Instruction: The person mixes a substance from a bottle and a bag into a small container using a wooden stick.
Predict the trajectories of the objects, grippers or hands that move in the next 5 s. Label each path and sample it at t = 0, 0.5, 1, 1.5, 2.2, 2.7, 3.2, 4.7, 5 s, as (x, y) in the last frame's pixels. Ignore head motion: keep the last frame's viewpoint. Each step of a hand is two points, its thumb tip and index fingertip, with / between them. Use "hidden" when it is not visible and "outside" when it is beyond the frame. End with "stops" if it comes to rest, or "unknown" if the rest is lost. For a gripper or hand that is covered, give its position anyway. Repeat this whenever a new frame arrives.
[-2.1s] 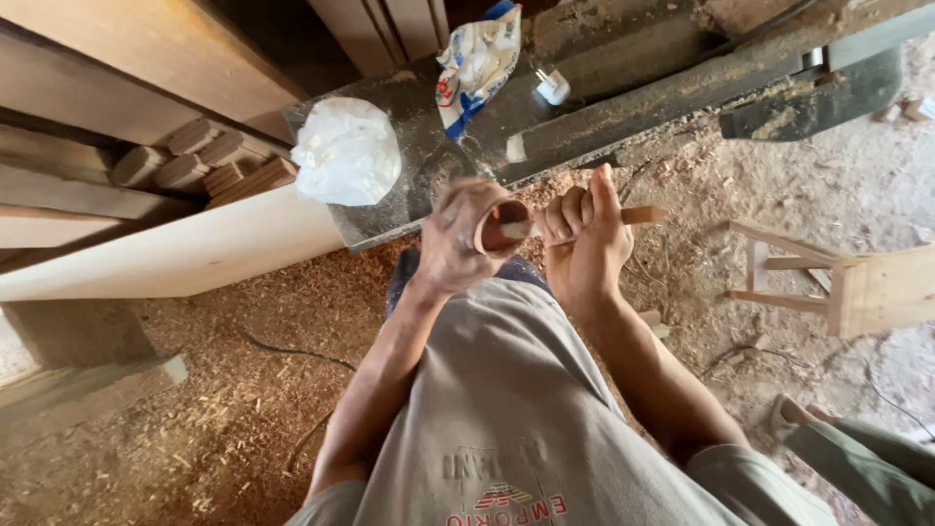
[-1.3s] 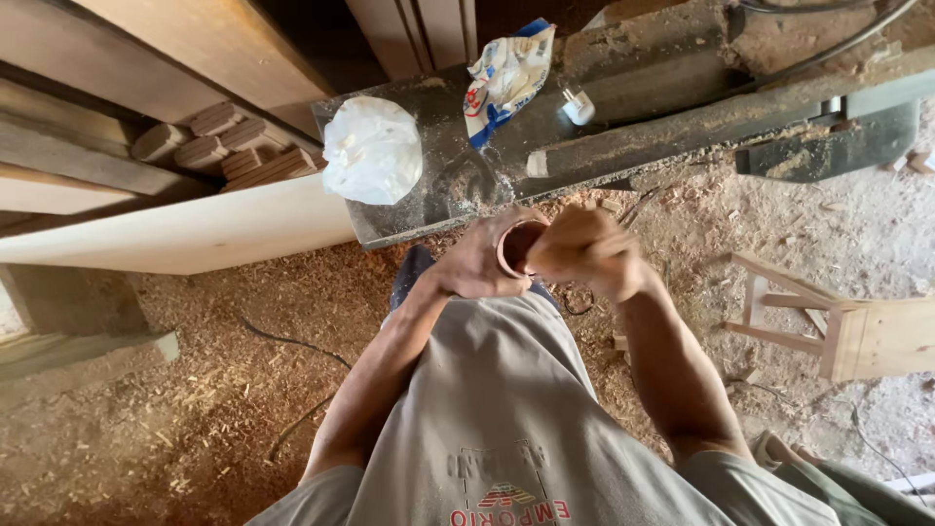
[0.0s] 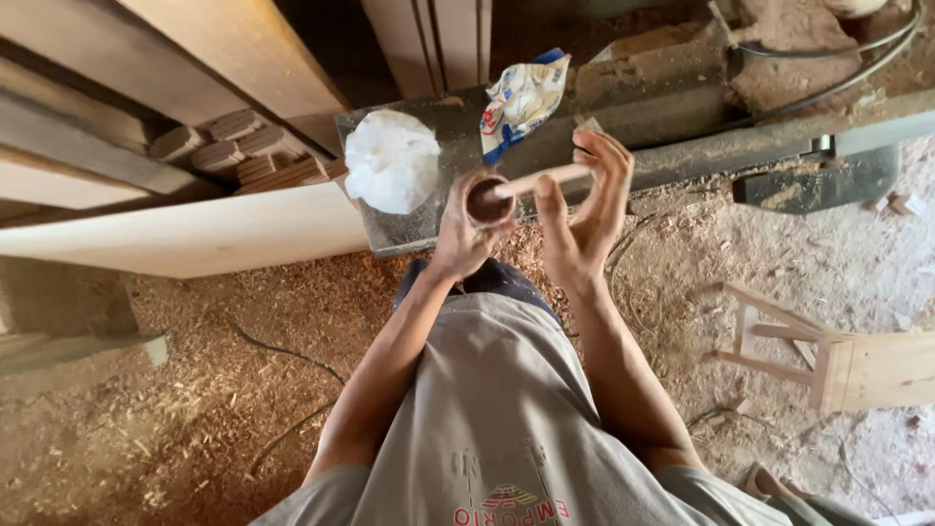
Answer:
small pink cup: (489, 202) (483, 169) stops
wooden stirring stick: (544, 178) (546, 129) stops
white plastic bag: (392, 161) (391, 159) (387, 243) (521, 253) (549, 248) (549, 249) (552, 250) stops
left hand: (516, 215)/(489, 172) (330, 208)/(320, 182) (318, 201)/(367, 164) (464, 263)/(522, 251) (531, 251)/(564, 258) (535, 240)/(576, 248) (542, 246)/(578, 252) (545, 257)/(578, 262) (540, 256)/(577, 258)
right hand: (537, 183)/(560, 162) (346, 197)/(344, 165) (399, 286)/(394, 287) (530, 132)/(527, 158) (499, 126)/(512, 147) (490, 131)/(511, 152) (501, 136)/(519, 151) (511, 132)/(527, 156) (511, 130)/(529, 155)

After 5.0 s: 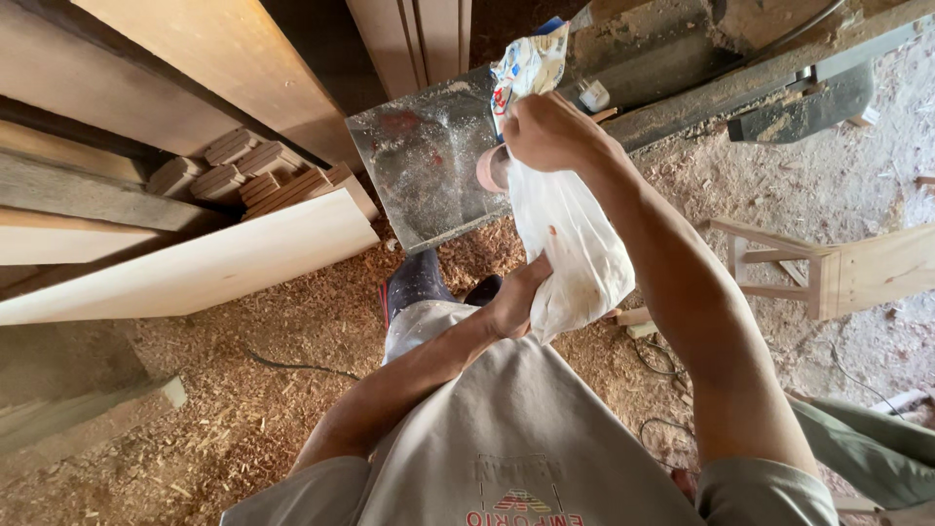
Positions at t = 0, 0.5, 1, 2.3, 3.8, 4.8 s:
small pink cup: (492, 169) (492, 169) hidden (519, 208) (528, 222) (536, 231)
wooden stirring stick: (600, 115) (600, 115) (600, 115) (560, 204) (566, 209) (576, 223)
white plastic bag: (570, 248) (537, 271) (434, 187) (440, 148) stops
left hand: (556, 253)/(590, 250) (524, 301)/(533, 267) (384, 244)/(377, 241) (528, 223)/(517, 174) (542, 230)/(525, 192) (549, 243)/(539, 199)
right hand: (511, 126)/(532, 151) (588, 203)/(582, 222) (466, 204)/(470, 213) (561, 170)/(560, 212) (571, 185)/(566, 231) (599, 199)/(586, 244)

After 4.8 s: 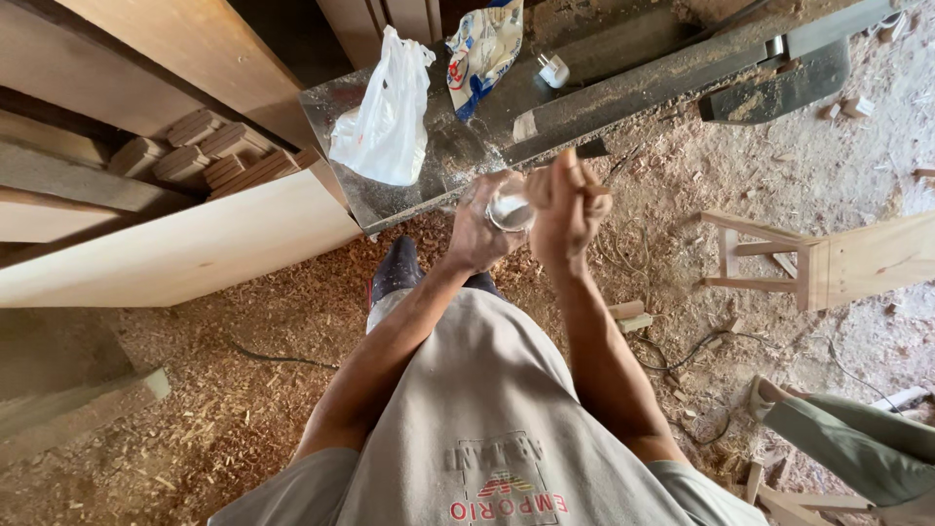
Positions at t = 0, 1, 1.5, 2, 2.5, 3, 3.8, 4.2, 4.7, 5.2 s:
small pink cup: (510, 207) (521, 212) (528, 216) (540, 230) (540, 226) (531, 235) (538, 239) (539, 248) (543, 231) (549, 246)
wooden stirring stick: (544, 193) (593, 216) (559, 265) (616, 247) (604, 243) (588, 252) (597, 254) (610, 255) (604, 262) (625, 228)
left hand: (528, 221)/(513, 177) (540, 224)/(524, 180) (546, 234)/(546, 185) (545, 257)/(559, 198) (546, 253)/(566, 200) (542, 264)/(562, 217) (539, 277)/(566, 227) (534, 287)/(567, 236) (556, 229)/(560, 198) (557, 277)/(576, 224)
right hand: (567, 168)/(559, 216) (614, 196)/(601, 230) (548, 247)/(539, 262) (589, 245)/(587, 278) (602, 233)/(597, 268) (582, 236)/(582, 269) (598, 236)/(595, 271) (600, 228)/(599, 265) (676, 243)/(648, 266) (623, 202)/(620, 241)

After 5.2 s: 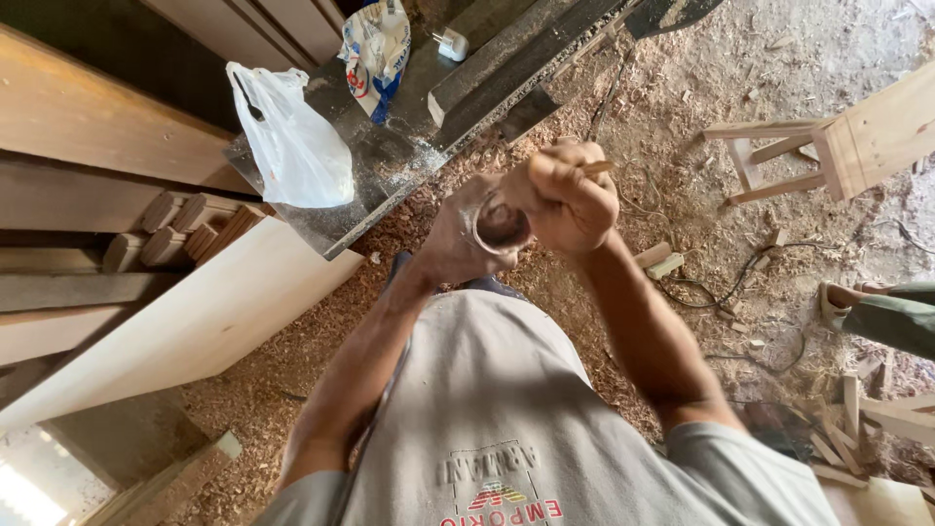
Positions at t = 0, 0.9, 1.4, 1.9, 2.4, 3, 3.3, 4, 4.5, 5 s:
small pink cup: (501, 222) (490, 216) (502, 220) (507, 229) (501, 240) (497, 247) (500, 238) (418, 167) (445, 160) (445, 160)
wooden stirring stick: (567, 178) (579, 210) (620, 253) (575, 231) (554, 241) (545, 247) (570, 221) (448, 93) stops
left hand: (521, 249)/(519, 191) (510, 217)/(482, 179) (523, 247)/(508, 186) (520, 269)/(514, 197) (513, 272)/(517, 211) (518, 282)/(525, 220) (507, 266)/(510, 207) (455, 180)/(412, 145) (419, 234)/(412, 226) (281, 196)/(279, 174)
right hand: (540, 155)/(558, 195) (627, 163)/(611, 197) (678, 232)/(653, 276) (571, 212)/(575, 255) (523, 211)/(541, 248) (506, 224)/(539, 251) (573, 180)/(561, 224) (525, 59)/(521, 52) outside (320, 142)/(337, 135)

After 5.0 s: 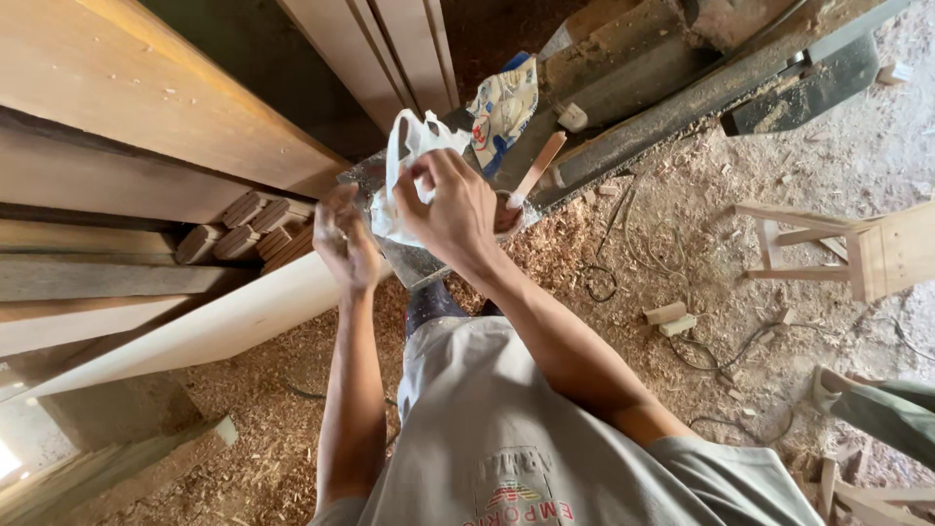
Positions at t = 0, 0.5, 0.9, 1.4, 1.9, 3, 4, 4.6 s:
white plastic bag: (409, 183) (419, 192) (463, 275) (532, 257) (544, 247) (549, 250) (559, 257) (444, 263)
left hand: (353, 212)/(356, 191) (419, 208)/(411, 198) (454, 305)/(471, 234) (553, 283)/(571, 289) (560, 261)/(579, 257) (565, 256)/(590, 257) (575, 275)/(590, 282) (458, 292)/(427, 222)
right hand: (410, 179)/(425, 175) (408, 184)/(421, 178) (520, 271)/(510, 275) (501, 149)/(527, 170) (497, 152)/(516, 164) (492, 166)/(512, 170) (534, 165)/(549, 180) (504, 241)/(498, 250)

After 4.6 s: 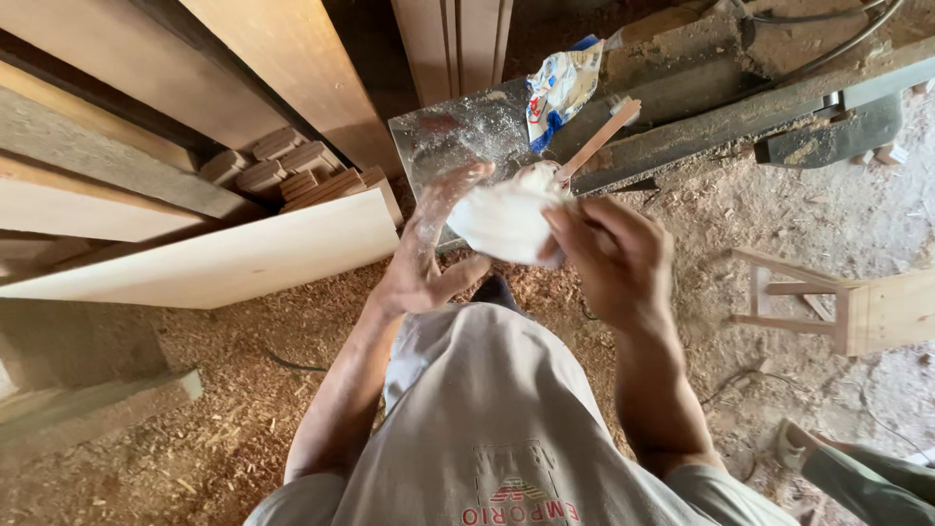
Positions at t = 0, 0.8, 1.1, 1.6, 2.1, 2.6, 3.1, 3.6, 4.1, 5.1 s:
small pink cup: (544, 180) (544, 180) (544, 180) (544, 180) (544, 180) (544, 180) (544, 180) (544, 180) (513, 203) (519, 209)
wooden stirring stick: (599, 140) (599, 140) (599, 140) (599, 140) (599, 140) (599, 140) (599, 140) (599, 140) (560, 177) (532, 235)
white plastic bag: (507, 221) (475, 177) (465, 182) (461, 176) (459, 187) (460, 183) (443, 173) (426, 169) stops
left hand: (496, 263)/(484, 181) (436, 109)/(470, 119) (465, 118)/(472, 159) (459, 94)/(481, 92) (466, 134)/(476, 114) (458, 134)/(465, 152) (440, 113)/(436, 141) (474, 197)/(481, 177) (525, 224)/(513, 166) (531, 230)/(534, 188)
right hand: (564, 216)/(554, 225) (492, 110)/(476, 113) (485, 143)/(479, 126) (464, 159)/(482, 103) (479, 142)/(477, 134) (471, 167)/(458, 160) (453, 180)/(444, 176) (577, 174)/(606, 156) (562, 148)/(558, 194) (511, 238)/(525, 261)

